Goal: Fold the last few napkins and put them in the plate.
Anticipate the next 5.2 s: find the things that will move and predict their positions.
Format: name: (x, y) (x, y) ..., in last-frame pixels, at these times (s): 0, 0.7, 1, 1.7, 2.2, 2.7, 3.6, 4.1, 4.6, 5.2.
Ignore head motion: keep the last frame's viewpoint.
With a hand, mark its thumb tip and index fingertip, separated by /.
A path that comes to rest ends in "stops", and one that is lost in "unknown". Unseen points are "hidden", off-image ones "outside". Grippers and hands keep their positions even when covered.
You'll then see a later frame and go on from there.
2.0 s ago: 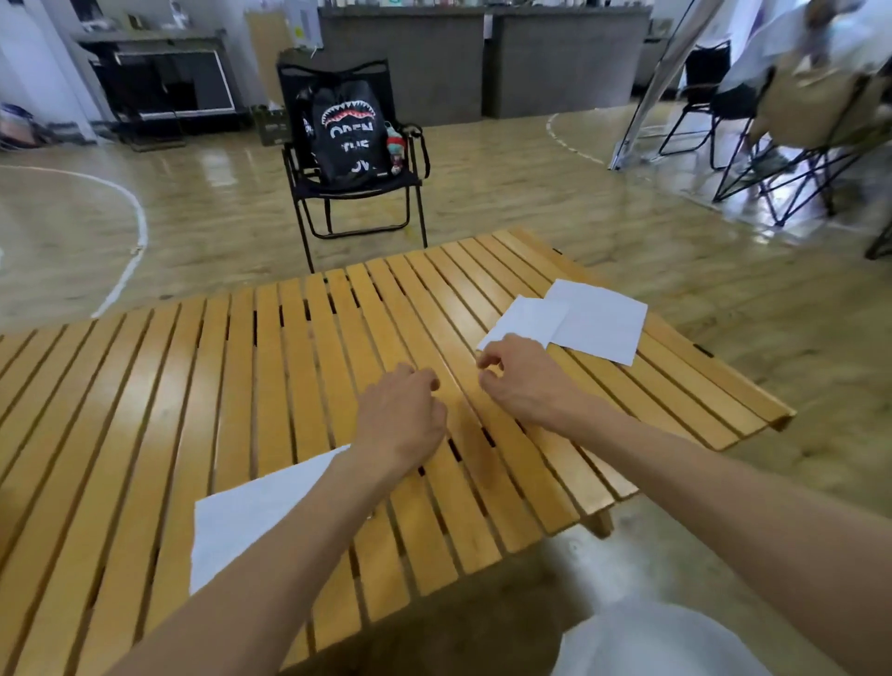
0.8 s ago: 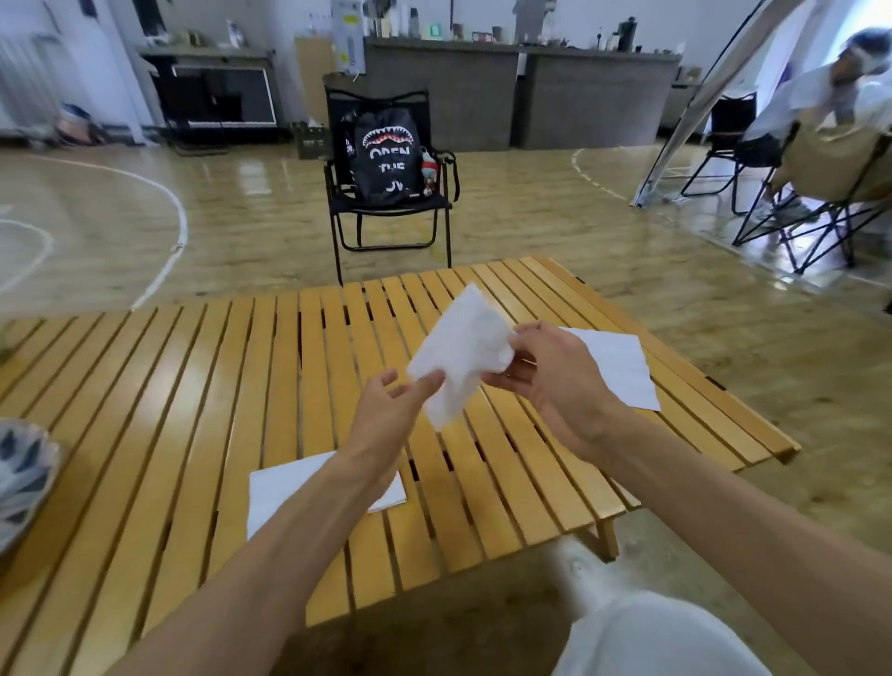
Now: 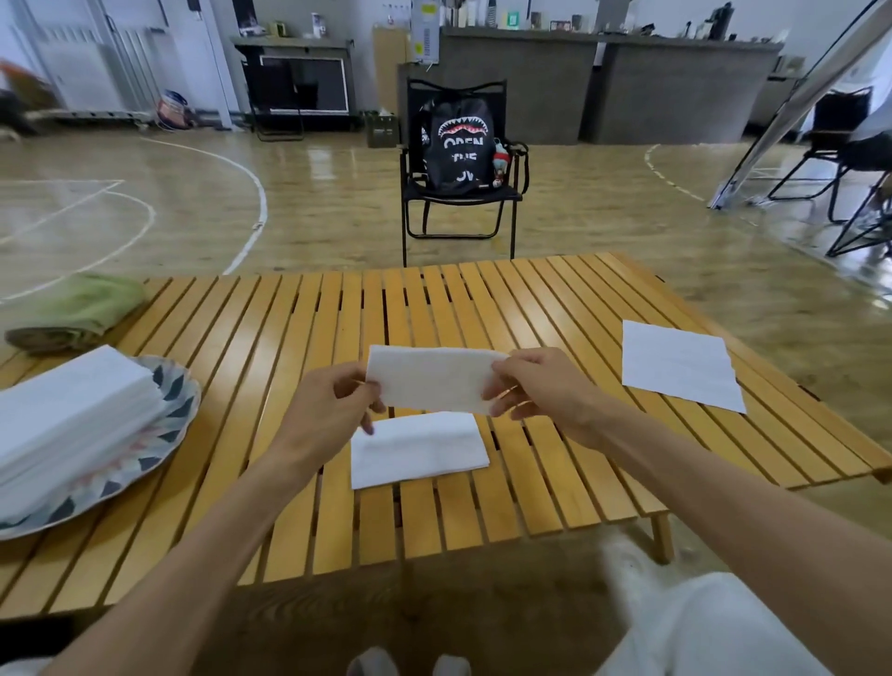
folded white napkin: (433, 378) (416, 434) (421, 441) (416, 446) (416, 446) (416, 446) (416, 446) (416, 446) (416, 446) hidden
square white napkin: (680, 365) (680, 365) (680, 365) (662, 365) (663, 374) (647, 398) (613, 446) (613, 450) (607, 433) (464, 405)
left hand: (373, 384)/(393, 385) (367, 437)/(370, 414) (376, 438)/(371, 408) (622, 378)/(616, 358) (670, 397)/(657, 373) (646, 423)/(638, 396) (586, 423)/(584, 446) (583, 430)/(583, 444) (584, 405)/(556, 415) (431, 375)/(433, 364)
right hand: (502, 362)/(488, 377) (466, 436)/(459, 428) (469, 417)/(470, 416) (713, 366)/(719, 374) (719, 367)/(738, 374) (702, 397)/(725, 398) (690, 451)/(716, 453) (681, 446)/(702, 440) (667, 405)/(654, 406) (520, 345)/(501, 353)

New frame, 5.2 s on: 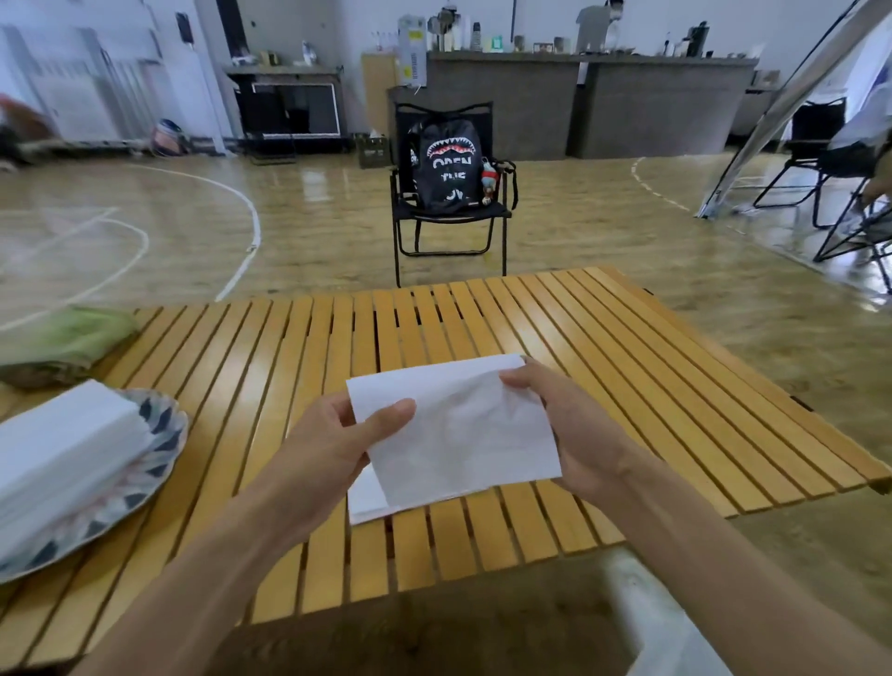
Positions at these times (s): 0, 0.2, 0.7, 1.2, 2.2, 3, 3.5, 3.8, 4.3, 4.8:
square white napkin: (454, 428) (421, 453) (416, 437) (410, 442) (417, 466) hidden hidden hidden hidden hidden
small stack of folded white napkins: (369, 502) (369, 502) (369, 502) (369, 502) (369, 502) (417, 480) (403, 473) (337, 429) (21, 398) (11, 431)
left hand: (414, 405)/(418, 392) (372, 412)/(383, 410) (339, 426)/(369, 425) (359, 445)/(365, 419) (369, 451)/(349, 417) (402, 470)/(385, 443) (382, 484)/(365, 443) (297, 433)/(286, 420) outside outside
right hand: (504, 370)/(487, 377) (466, 393)/(458, 405) (478, 405)/(456, 400) (466, 425)/(469, 415) (459, 427)/(470, 410) (417, 471)/(422, 435) (429, 471)/(436, 453) (371, 414)/(375, 401) (83, 363)/(100, 350) (66, 384)/(90, 361)

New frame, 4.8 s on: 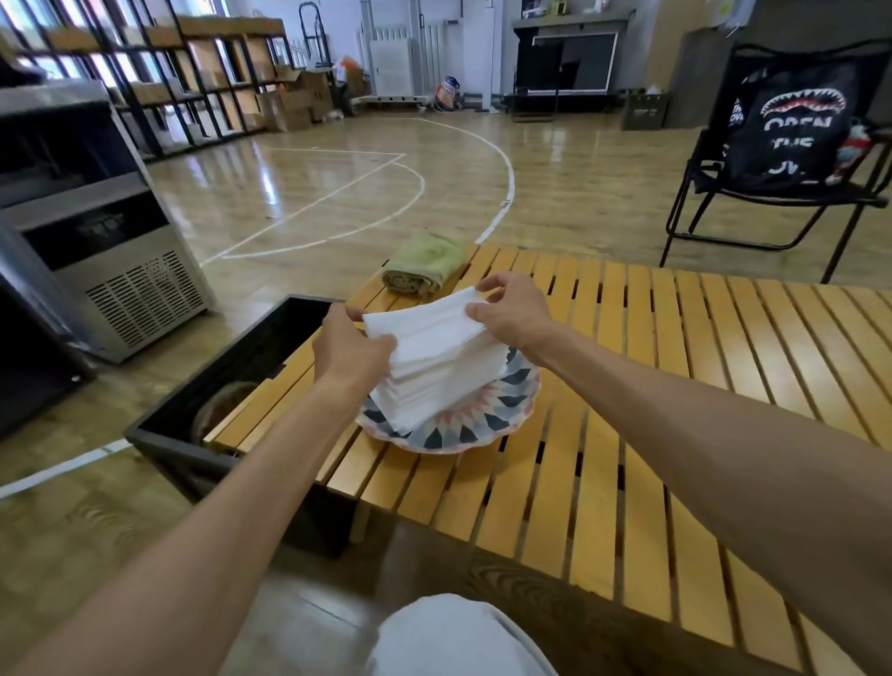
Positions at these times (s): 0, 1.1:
small stack of folded white napkins: (431, 332) (433, 357)
left hand: (387, 333)/(363, 311) (430, 359)/(411, 326)
right hand: (466, 302)/(478, 287) (439, 344)/(436, 317)

